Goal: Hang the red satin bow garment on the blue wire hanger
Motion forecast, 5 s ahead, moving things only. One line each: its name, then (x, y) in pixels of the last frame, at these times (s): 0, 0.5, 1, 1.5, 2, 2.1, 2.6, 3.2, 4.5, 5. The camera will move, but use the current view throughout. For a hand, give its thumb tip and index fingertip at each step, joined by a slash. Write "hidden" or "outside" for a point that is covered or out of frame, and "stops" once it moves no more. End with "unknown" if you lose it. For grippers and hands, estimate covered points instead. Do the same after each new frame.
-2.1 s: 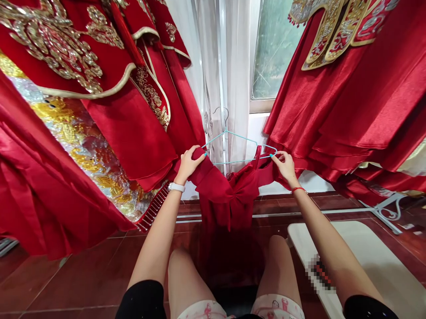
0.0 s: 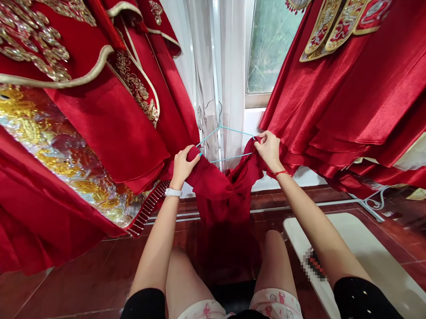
red satin bow garment: (225, 202) (227, 201) (232, 203) (234, 203) (234, 206) (232, 206) (228, 204) (226, 205) (224, 200) (224, 215)
left hand: (199, 155)/(196, 147) (206, 158)/(201, 148) (253, 152)/(255, 148) (251, 151)/(253, 148) (245, 156)/(246, 155) (230, 154)/(228, 149) (203, 160)/(186, 153) (194, 156)/(183, 152) (171, 163)/(172, 159) (173, 182)/(176, 178)
right hand: (257, 143)/(256, 140) (257, 146)/(256, 144) (255, 146)/(252, 141) (254, 148)/(253, 136) (250, 147)/(253, 144) (252, 147)/(254, 143) (250, 146)/(254, 140) (255, 148)/(253, 141) (267, 151)/(262, 148) (261, 162)/(259, 164)

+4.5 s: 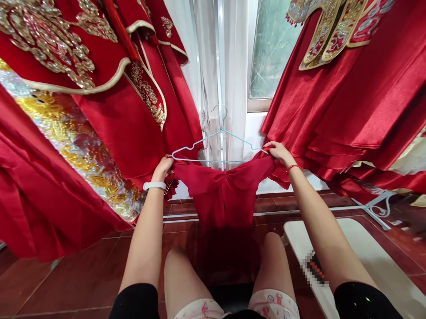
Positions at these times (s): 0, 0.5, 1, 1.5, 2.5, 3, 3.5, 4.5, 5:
red satin bow garment: (225, 199) (224, 214) (226, 221) (227, 224) (227, 223) (227, 223) (228, 225) (227, 217) (225, 216)
left hand: (175, 162)/(177, 159) (177, 181)/(179, 178) (185, 184)/(184, 189) (188, 193)/(189, 192) (189, 194)/(190, 199) (194, 186)/(190, 193) (191, 186)/(197, 179) (184, 172)/(183, 169) (184, 163)/(183, 161)
right hand: (267, 153)/(263, 150) (262, 164)/(259, 165) (262, 163)/(264, 168) (260, 162)/(264, 168) (260, 162)/(263, 168) (262, 162)/(265, 168) (262, 161)/(265, 169) (270, 157)/(272, 157) (268, 153)/(269, 155)

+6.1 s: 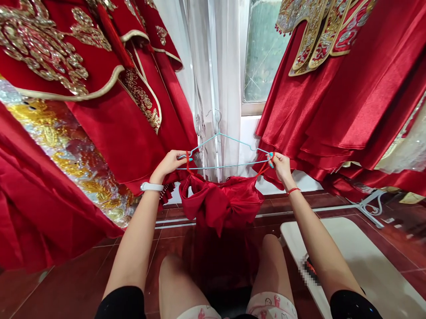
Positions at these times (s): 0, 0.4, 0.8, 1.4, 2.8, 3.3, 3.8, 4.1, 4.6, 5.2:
left hand: (194, 160)/(193, 160) (189, 163)/(189, 162) (191, 160)/(191, 162) (193, 163)/(195, 166) (178, 200)/(181, 197) (170, 180)/(168, 173) (184, 159)/(175, 157) (194, 157)/(190, 153) (193, 161)/(195, 158) (194, 160)/(196, 160)
right hand: (269, 153)/(270, 161) (265, 155)/(264, 162) (266, 154)/(265, 158) (253, 146)/(257, 149) (250, 147)/(246, 143) (253, 148)/(246, 143) (253, 149)/(245, 144) (252, 149)/(245, 145) (249, 151)/(243, 146) (255, 190)/(257, 186)

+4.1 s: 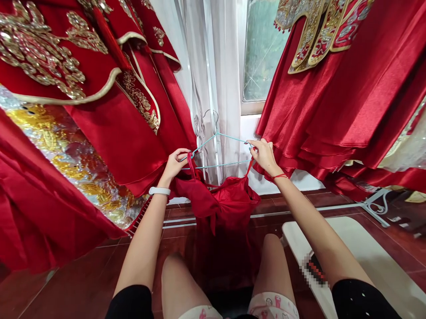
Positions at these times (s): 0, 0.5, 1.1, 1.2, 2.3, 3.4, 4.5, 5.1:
left hand: (193, 158)/(190, 154) (192, 162)/(195, 159) (193, 161)/(195, 161) (193, 161)/(195, 161) (192, 161)/(196, 160) (192, 162)/(195, 160) (171, 163)/(176, 162) (200, 168)/(189, 152)
right hand: (252, 149)/(245, 145) (248, 150)/(243, 146) (256, 190)/(257, 186) (253, 198)/(254, 194) (262, 139)/(260, 139) (250, 152)/(250, 146) (247, 147)/(236, 140) (247, 149)/(234, 140)

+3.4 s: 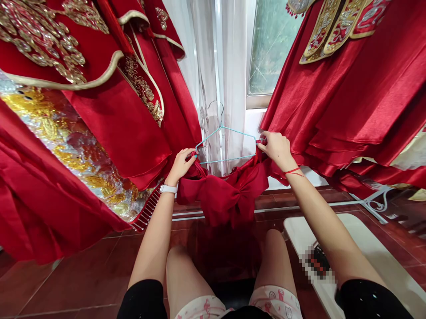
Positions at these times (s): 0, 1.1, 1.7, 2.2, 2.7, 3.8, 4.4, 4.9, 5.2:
left hand: (196, 156)/(199, 154) (175, 157)/(179, 155) (205, 162)/(193, 146) (212, 171)/(206, 157) (202, 154)/(193, 144) (197, 156)/(195, 147) (199, 158)/(195, 148) (200, 156)/(195, 147) (198, 153)/(197, 148)
right hand: (255, 147)/(256, 140) (252, 142)/(241, 134) (253, 144)/(239, 134) (251, 144)/(239, 134) (252, 147)/(242, 134) (258, 135)/(254, 134) (256, 142)/(255, 138) (248, 149)/(245, 139) (246, 148)/(250, 144)

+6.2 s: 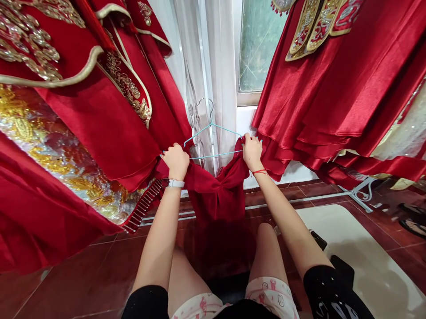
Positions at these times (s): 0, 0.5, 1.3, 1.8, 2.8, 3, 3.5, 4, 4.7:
red satin bow garment: (218, 197) (218, 196) (218, 191) (219, 192) (219, 198) (219, 195) (219, 193) (219, 196) (216, 215)
left hand: (183, 153)/(179, 148) (177, 151)/(176, 148) (164, 148)/(164, 141) (177, 150)/(178, 149) (175, 151)/(174, 151) (176, 151)/(173, 151) (166, 145)/(170, 150) unknown
right hand: (245, 143)/(243, 139) (253, 137)/(249, 135) (262, 143)/(259, 139) (261, 144)/(258, 141) (263, 144)/(260, 140) (263, 144)/(260, 140) (263, 144)/(261, 140) (264, 152)/(262, 148) (245, 178)/(245, 173)

